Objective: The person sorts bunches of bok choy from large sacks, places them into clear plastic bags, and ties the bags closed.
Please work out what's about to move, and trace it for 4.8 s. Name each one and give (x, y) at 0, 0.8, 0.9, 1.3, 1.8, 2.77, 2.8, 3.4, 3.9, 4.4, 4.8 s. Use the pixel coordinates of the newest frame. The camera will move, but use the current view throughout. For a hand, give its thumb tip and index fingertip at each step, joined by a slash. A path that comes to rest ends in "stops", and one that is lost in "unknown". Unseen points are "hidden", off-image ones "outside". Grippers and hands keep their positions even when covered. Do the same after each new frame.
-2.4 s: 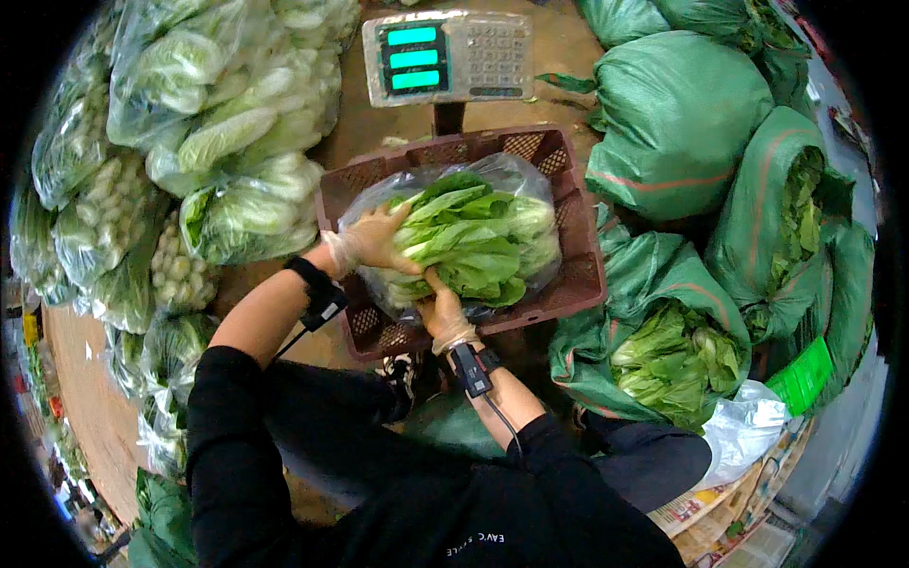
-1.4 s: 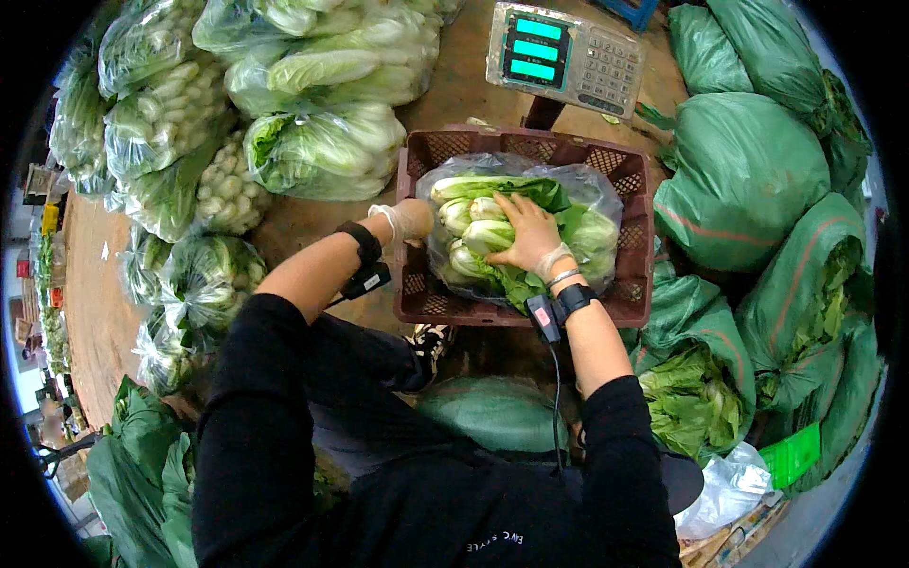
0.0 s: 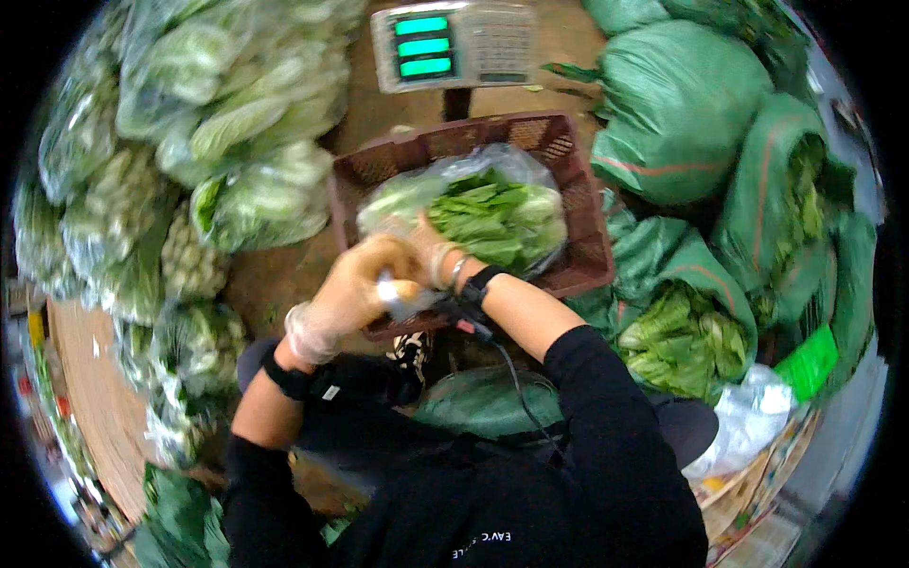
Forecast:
clear plastic bag of bok choy: (457, 227) (470, 243) (470, 237) (488, 231) (475, 213) (498, 229) stops
bunch of bok choy: (454, 220) (487, 259) (487, 259) (442, 227) (419, 225) stops
bunch of bok choy: (665, 341) (665, 341) (665, 341) (665, 341) (665, 341) (670, 366) (670, 369) (685, 370) (702, 376) (722, 382) (754, 253)
left hand: (417, 286)/(398, 276) (385, 249)/(398, 222) (476, 334)/(506, 292) (458, 252)/(447, 198) (450, 258)/(435, 199) (645, 378)/(640, 338) (647, 382)/(642, 343) (666, 374)/(647, 362) (673, 358)/(660, 371) (705, 391)/(702, 370) (663, 367)/(687, 338)
right hand: (391, 265)/(374, 236) (599, 262)/(596, 255) (583, 257)/(580, 245) (602, 247)/(601, 238) (734, 429)/(742, 416) (659, 419)/(650, 418) (656, 419)/(647, 419) (680, 416)/(670, 399) (687, 421)/(678, 400) (702, 436)/(693, 416) (767, 375)/(771, 349)

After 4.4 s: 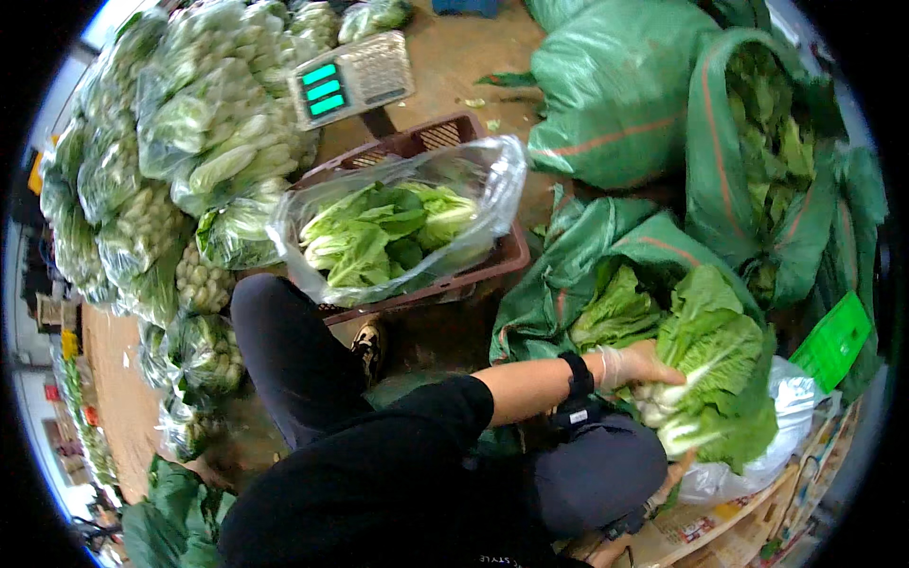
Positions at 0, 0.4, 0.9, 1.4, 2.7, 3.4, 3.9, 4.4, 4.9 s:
clear plastic bag of bok choy: (395, 227) (395, 227) (395, 227) (395, 227) (416, 221) (386, 228) (379, 227) (389, 215) (389, 215)
bunch of bok choy: (703, 369) (575, 128) (438, 217) (424, 227) (444, 235) (428, 203) stops
left hand: (677, 381)/(677, 358) (543, 331)/(559, 287) (461, 252)/(493, 251) (474, 296)/(487, 281) (463, 203)/(454, 159) (488, 293)/(488, 290) (268, 222)/(261, 217) (431, 332)/(441, 314) (562, 316)/(564, 320)
right hand: (695, 444)/(684, 421) (731, 335)/(740, 300) (478, 197)/(479, 189) (453, 221)/(428, 179) (540, 239)/(537, 245) (524, 160)/(497, 168) (543, 181)/(532, 179) (721, 367)/(719, 353) (605, 408)/(607, 410)

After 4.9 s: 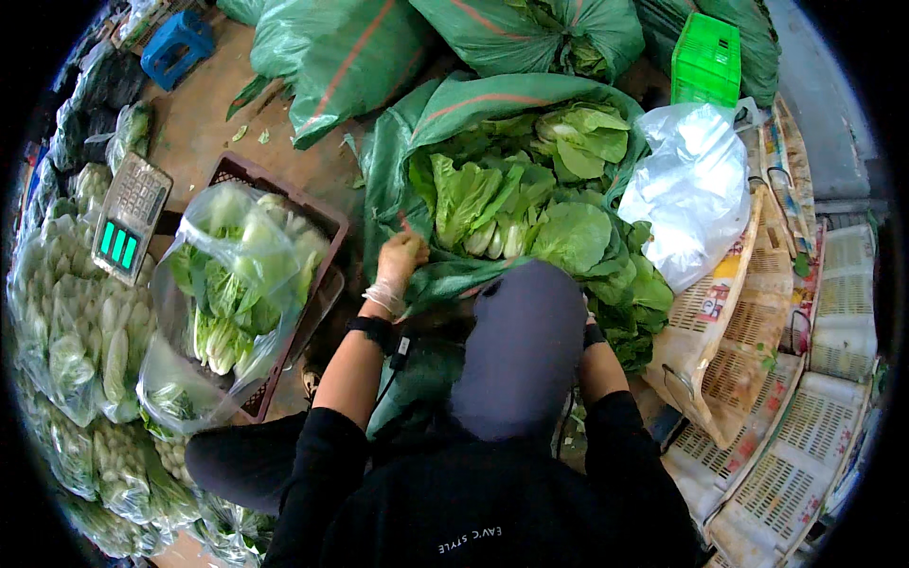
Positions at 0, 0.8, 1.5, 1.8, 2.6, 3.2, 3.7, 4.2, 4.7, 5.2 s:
clear plastic bag of bok choy: (230, 301) (230, 301) (230, 301) (230, 301) (230, 301) (222, 318) (156, 381) (162, 379) (200, 329) (230, 301)
bunch of bok choy: (483, 206) (490, 190) (505, 164) (449, 77) (211, 330) (219, 346) (229, 341) (219, 339) stops
left hand: (418, 239)/(425, 239) (461, 218)/(449, 215) (487, 206)/(487, 192) (413, 219)/(429, 133) (209, 341)/(200, 312) (202, 343)/(188, 315) (158, 425)/(170, 427) (165, 421)/(177, 394) (177, 393)/(188, 374) (152, 406)/(154, 370)
right hand: (531, 274)/(536, 273) (504, 239)/(498, 253) (519, 227)/(519, 219) (533, 209)/(509, 200) (239, 363)/(252, 367) (251, 358)/(207, 321) (237, 351)/(211, 302) (216, 362)/(188, 310) (257, 271)/(258, 250) (432, 197)/(432, 195)

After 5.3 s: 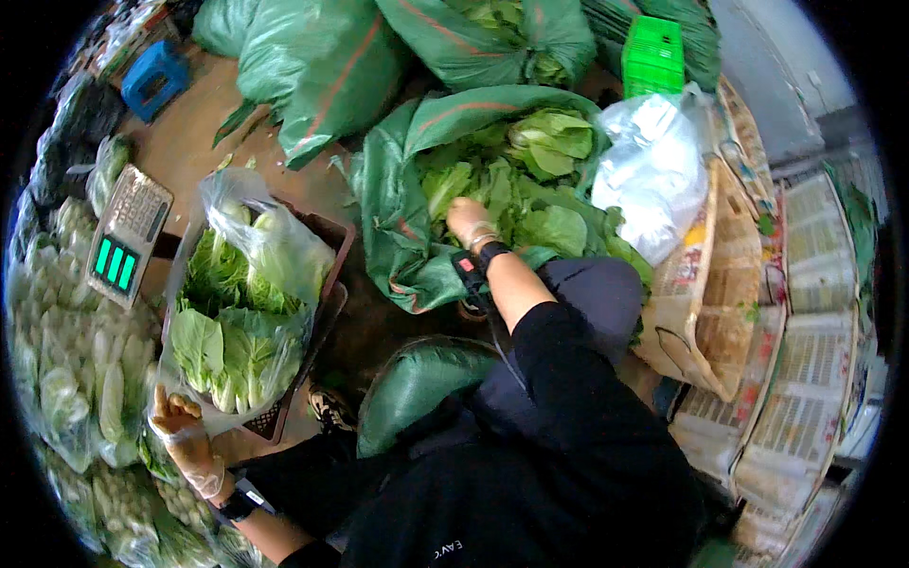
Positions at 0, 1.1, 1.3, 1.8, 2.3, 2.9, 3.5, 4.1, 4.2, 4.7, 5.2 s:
clear plastic bag of bok choy: (244, 301) (199, 355) (205, 352) (194, 360) (183, 366) (227, 327) (214, 342) (206, 327) (219, 315) (208, 316) (205, 328)
small bunch of bok choy: (462, 196) (233, 191) (190, 331) (185, 342) (205, 327) hidden hidden hidden hidden hidden hidden
left hand: (156, 419)/(161, 381) (147, 417)/(154, 387) (149, 416)/(156, 390) (164, 409)/(178, 391) (158, 421)/(180, 402) (191, 336)/(182, 318) (227, 317)/(230, 308) (205, 288)/(182, 275) (206, 308)/(186, 285) (169, 291)/(169, 276) (184, 291)/(177, 265)
right hand: (449, 211)/(451, 212) (247, 305)/(227, 252) (211, 373)/(208, 379) (228, 420)/(222, 418) (215, 351)/(202, 357) (252, 262)/(255, 224) (196, 337)/(204, 319) (164, 259)/(138, 273) (181, 226)/(183, 204) (221, 281)/(187, 264) (195, 302)/(175, 282)

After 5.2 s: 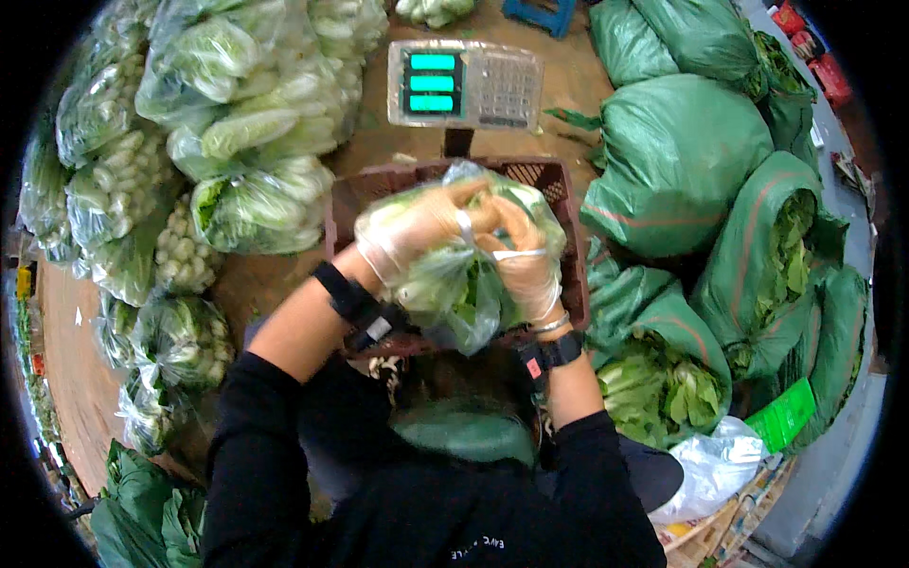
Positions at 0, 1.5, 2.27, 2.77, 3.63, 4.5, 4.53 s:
clear plastic bag of bok choy: (460, 258) (446, 277) hidden (173, 530) (202, 432) (209, 446) (210, 443)
left hand: (498, 224)/(491, 181) (490, 278)/(481, 258) (92, 201)/(110, 214) (167, 492)/(174, 494) (201, 403)/(194, 409) (208, 403)/(218, 403) (215, 395)/(221, 396)
right hand: (482, 234)/(490, 200) (559, 276)/(538, 273) (616, 352)/(615, 331) (616, 380)/(614, 358) (646, 360)/(642, 348) (719, 402)/(712, 404) (722, 410)/(716, 412)

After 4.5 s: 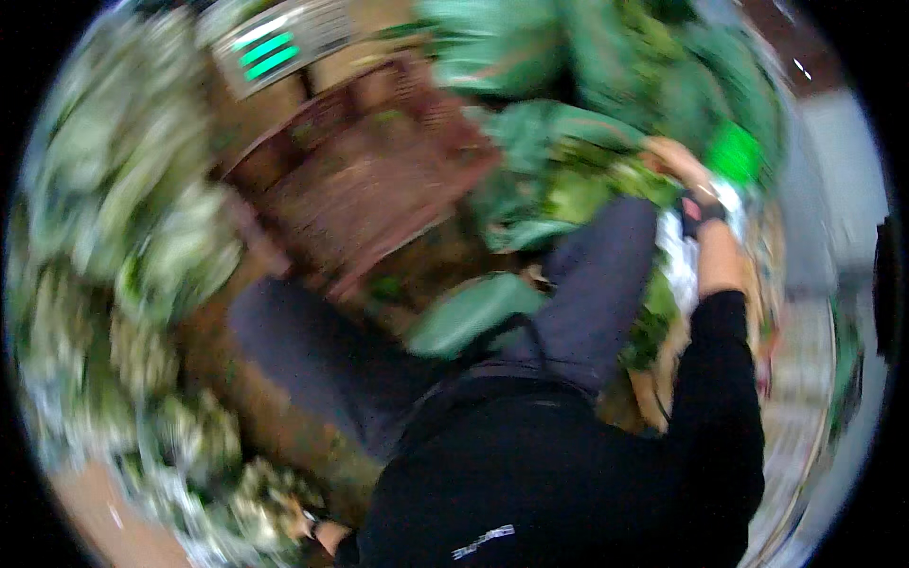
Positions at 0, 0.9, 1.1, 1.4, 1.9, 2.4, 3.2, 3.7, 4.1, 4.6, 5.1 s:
clear plastic bag of bok choy: (263, 511) hidden hidden hidden hidden hidden (347, 534) (347, 534) (347, 534) hidden hidden
empty clear plastic bag: hidden (689, 230) (689, 230) (693, 234) (694, 235) (710, 241) (696, 241) (704, 241) (694, 237) (722, 291) (642, 202)
stack of plastic bags: hidden (697, 222) (697, 222) (697, 222) (697, 222) (697, 222) (697, 222) (697, 222) (698, 201) (724, 208) (763, 226)
left hand: (239, 470)/(248, 471) (402, 124)/(395, 122) (347, 161)/(338, 157) (455, 158)/(444, 166) (609, 172)/(606, 165) (707, 242)/(707, 231) (691, 244)/(681, 236) (701, 243)/(694, 236) (688, 212)/(682, 213) (715, 197)/(717, 169) (636, 199)/(626, 185)
right hand: (647, 144)/(645, 152) (678, 251)/(675, 252) (704, 215)/(730, 227) (707, 205)/(706, 210) (713, 193)/(713, 196) (722, 232)/(721, 240) (697, 239)/(696, 236) (700, 243)/(698, 236) (716, 247)/(712, 243) (737, 272)/(735, 271) (684, 208)/(694, 180)

